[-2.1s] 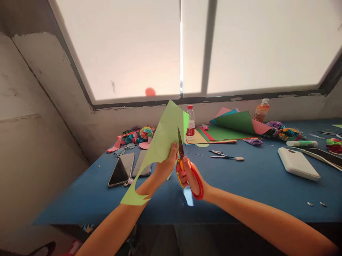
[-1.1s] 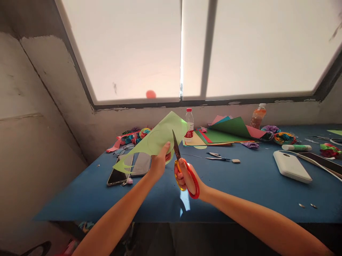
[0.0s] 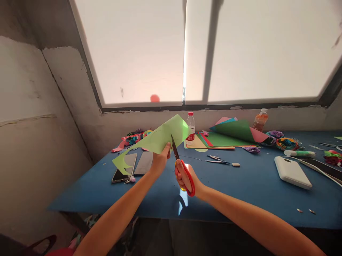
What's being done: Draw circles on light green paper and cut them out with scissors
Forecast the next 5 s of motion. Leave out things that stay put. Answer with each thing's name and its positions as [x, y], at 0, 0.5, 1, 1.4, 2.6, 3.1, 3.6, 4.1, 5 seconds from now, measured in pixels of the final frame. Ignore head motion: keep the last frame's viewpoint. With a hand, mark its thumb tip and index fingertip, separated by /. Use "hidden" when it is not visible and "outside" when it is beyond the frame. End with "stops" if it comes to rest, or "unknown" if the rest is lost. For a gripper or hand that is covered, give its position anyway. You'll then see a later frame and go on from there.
right hand: [176, 159]/[177, 174] [182, 159]/[172, 177] [188, 155]/[168, 170] [190, 152]/[171, 169] [187, 154]/[174, 168] [183, 155]/[178, 168] [180, 156]/[178, 169] [182, 160]/[169, 173] [186, 159]/[171, 173]

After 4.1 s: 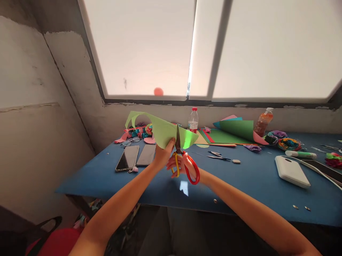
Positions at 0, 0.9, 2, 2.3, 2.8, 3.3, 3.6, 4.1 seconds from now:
light green paper sheet: [164, 131] [165, 135] [157, 130] [158, 128] [167, 129] stops
left hand: [176, 137]/[171, 146] [179, 140]/[173, 152] [172, 134]/[170, 143] [169, 138]/[165, 146] [178, 136]/[172, 149] stops
right hand: [185, 152]/[171, 164] [189, 152]/[174, 165] [184, 152]/[176, 165] [183, 157]/[171, 162] [191, 148]/[176, 166] stops

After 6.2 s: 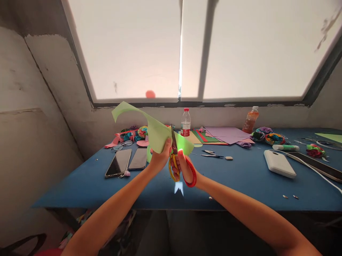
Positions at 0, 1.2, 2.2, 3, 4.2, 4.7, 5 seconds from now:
red and yellow handled scissors: [176, 154] [175, 151] [179, 150] [180, 148] [177, 150] stops
light green paper sheet: hidden [160, 133] [168, 129] [169, 128] [163, 128] stops
right hand: [181, 148]/[173, 166] [184, 149]/[166, 164] [187, 145]/[173, 162] [186, 145]/[174, 158] [184, 149]/[167, 162] [186, 147]/[170, 163] [186, 148]/[170, 162]

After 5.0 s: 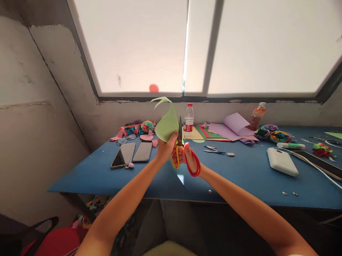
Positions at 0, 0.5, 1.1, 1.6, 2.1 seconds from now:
red and yellow handled scissors: [181, 145] [177, 140] [174, 140] stops
light green paper sheet: [167, 124] [162, 122] [160, 120] stops
left hand: [177, 131]/[176, 134] [174, 128]/[171, 130] [171, 127]/[167, 132] [172, 127]/[166, 135] [170, 126]/[163, 132]
right hand: [188, 142]/[172, 156] [183, 136]/[170, 151] [180, 138]/[166, 149] [180, 138]/[168, 149] [174, 137]/[170, 149]

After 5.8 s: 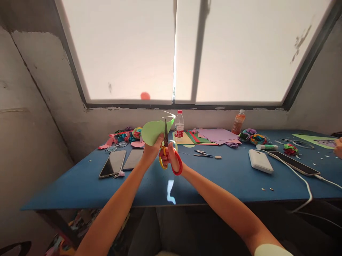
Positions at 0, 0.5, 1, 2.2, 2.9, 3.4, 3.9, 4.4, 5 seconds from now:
left hand: [164, 133]/[159, 141] [161, 133]/[156, 142] [158, 132]/[157, 135] [162, 135]/[161, 135] [163, 134]/[161, 136] [163, 135]/[160, 139] [161, 136]/[161, 136] [160, 132]/[159, 132] [161, 134]/[160, 132]

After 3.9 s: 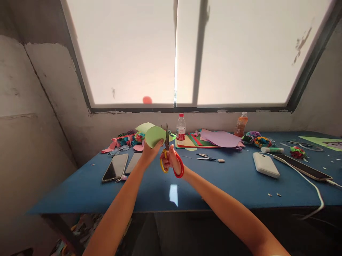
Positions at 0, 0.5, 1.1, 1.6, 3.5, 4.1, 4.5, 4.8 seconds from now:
red and yellow handled scissors: [168, 148] [167, 149] [167, 149] [167, 150] [178, 158] stops
light green paper sheet: [158, 135] [157, 136] [158, 137] [171, 142] [161, 171] [157, 164] [144, 155] [141, 158]
light green paper circle: hidden hidden hidden [153, 134] [167, 141] [170, 146] [175, 147] [191, 144]
left hand: [163, 139]/[163, 139] [162, 136]/[160, 135] [163, 137]/[162, 136] [162, 137]/[160, 135] [172, 148]/[171, 146] [167, 146]/[162, 151] [165, 152]/[164, 155] [165, 155]/[165, 157]

